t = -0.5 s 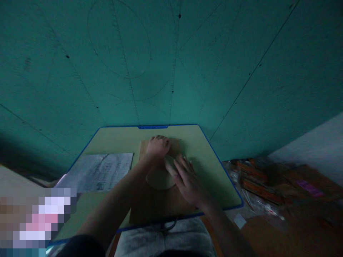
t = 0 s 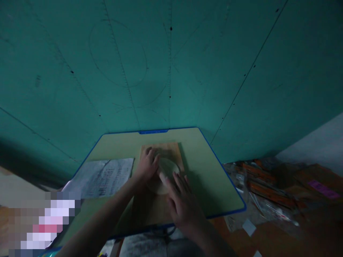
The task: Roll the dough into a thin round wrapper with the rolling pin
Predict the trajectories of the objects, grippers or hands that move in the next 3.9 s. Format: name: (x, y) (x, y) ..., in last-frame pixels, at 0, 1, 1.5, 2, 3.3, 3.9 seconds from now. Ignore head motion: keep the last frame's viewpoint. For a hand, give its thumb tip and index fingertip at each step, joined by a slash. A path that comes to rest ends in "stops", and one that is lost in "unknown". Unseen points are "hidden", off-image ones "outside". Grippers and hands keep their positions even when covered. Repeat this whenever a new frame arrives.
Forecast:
wooden rolling pin: (163, 178) (166, 180) (163, 170) (163, 180) (166, 166) (160, 166)
left hand: (157, 154)/(158, 150) (176, 157)/(177, 155) (154, 176)/(154, 165) (151, 191)/(154, 176) (157, 159)/(155, 158) (152, 162)/(151, 159)
right hand: (171, 198)/(164, 175) (162, 203)/(153, 193) (173, 154)/(171, 152) (174, 194)/(175, 172) unknown

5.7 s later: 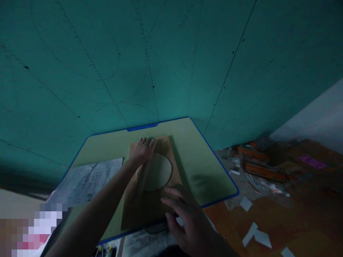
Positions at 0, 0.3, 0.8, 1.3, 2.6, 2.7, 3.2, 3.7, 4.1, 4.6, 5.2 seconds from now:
wooden rolling pin: (145, 171) (148, 174) (152, 179) (158, 185) (153, 161) (156, 164) (154, 159) (154, 178) (157, 172) (150, 180) (145, 179)
left hand: (153, 144)/(155, 142) (178, 147)/(175, 140) (183, 165)/(184, 152) (144, 193)/(151, 182) (144, 170)/(140, 159) (147, 178)/(146, 165) (140, 165)/(136, 156) (137, 185)/(141, 177) (150, 152)/(148, 146) (140, 161)/(145, 156) (132, 182)/(132, 165)
right hand: (170, 213)/(160, 202) (179, 211)/(168, 202) (192, 195)/(183, 187) (173, 167)/(169, 161) (156, 139)/(157, 140) (161, 145)/(160, 141) (152, 138)/(153, 141) (159, 160)/(158, 149) (167, 159)/(165, 154) (157, 192)/(150, 173) (151, 198)/(150, 176)

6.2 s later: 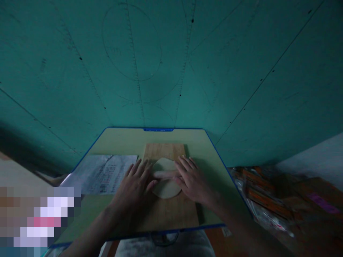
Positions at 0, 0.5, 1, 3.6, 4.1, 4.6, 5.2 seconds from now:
wooden rolling pin: (163, 175) (164, 155) (165, 155) hidden hidden (82, 216) (125, 177)
left hand: (155, 180)/(153, 165) (152, 140)/(150, 143) (155, 149)/(152, 148) unknown
right hand: (172, 176)/(173, 162) (174, 137)/(174, 140) (174, 142)/(173, 143) (162, 163)/(160, 165) (162, 162)/(159, 164) (161, 161)/(159, 163) (165, 159)/(162, 162)

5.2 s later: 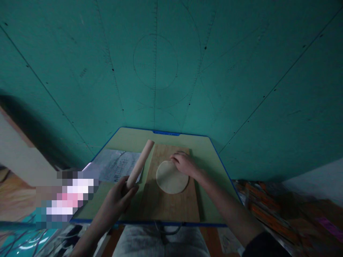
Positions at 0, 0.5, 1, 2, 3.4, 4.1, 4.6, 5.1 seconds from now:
wooden rolling pin: (138, 169) (146, 166) (169, 170) (171, 161) (171, 171) (168, 187) (155, 195) (165, 189)
left hand: (140, 185)/(134, 186) (140, 181)/(138, 183) (162, 171)/(163, 167) (166, 158)/(164, 150) (156, 188)/(162, 173) (175, 230)/(180, 207) (144, 240)/(157, 227) (149, 238)/(161, 223)
right hand: (172, 159)/(169, 162) (185, 156)/(182, 161) (181, 167)/(180, 160) (180, 159)/(181, 153) (183, 178)/(182, 165) (161, 166)/(158, 157) (137, 173)/(136, 164) (150, 173)/(150, 159)

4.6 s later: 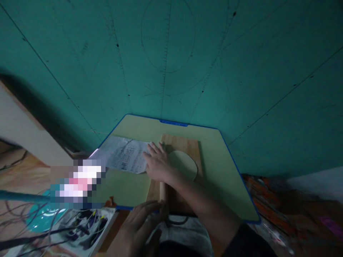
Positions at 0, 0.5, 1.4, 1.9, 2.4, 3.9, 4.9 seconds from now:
wooden rolling pin: (163, 186) (173, 180) (184, 169) (188, 172) (187, 171) (187, 172) (171, 166)
left hand: (154, 230)/(167, 218) (158, 228)/(171, 216) (170, 175)/(164, 163) (165, 178)/(161, 164) (162, 177)/(161, 165) (170, 167)/(166, 157) (178, 145)/(180, 140)
right hand: (144, 162)/(143, 153) (157, 163)/(157, 149) (184, 180)/(182, 163) (189, 180)/(187, 163) (189, 180)/(187, 163) (189, 179)/(187, 163) (165, 187)/(165, 161)

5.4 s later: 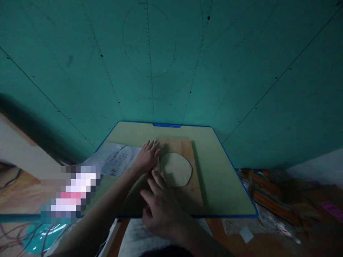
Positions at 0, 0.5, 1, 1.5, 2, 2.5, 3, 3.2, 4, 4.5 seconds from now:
wooden rolling pin: (156, 167) (160, 171) (163, 171) (155, 172) (162, 176) (170, 166) (169, 171) (167, 161) (170, 167) (171, 172)
left hand: (158, 149)/(159, 143) (168, 149)/(170, 145) (173, 150)/(172, 142) (152, 156)/(154, 148) (155, 161)/(159, 156) (157, 157)/(156, 149) (157, 178)/(154, 160) (159, 159)/(155, 149) (164, 173)/(160, 158) (162, 181)/(160, 164)
right hand: (142, 210)/(138, 199) (151, 212)/(148, 197) (157, 214)/(155, 196) (152, 211)/(143, 197) (170, 198)/(162, 179) (185, 159)/(181, 154) (179, 169)/(180, 155) (175, 145)/(177, 137) (181, 159)/(179, 153) (184, 172)/(184, 158)

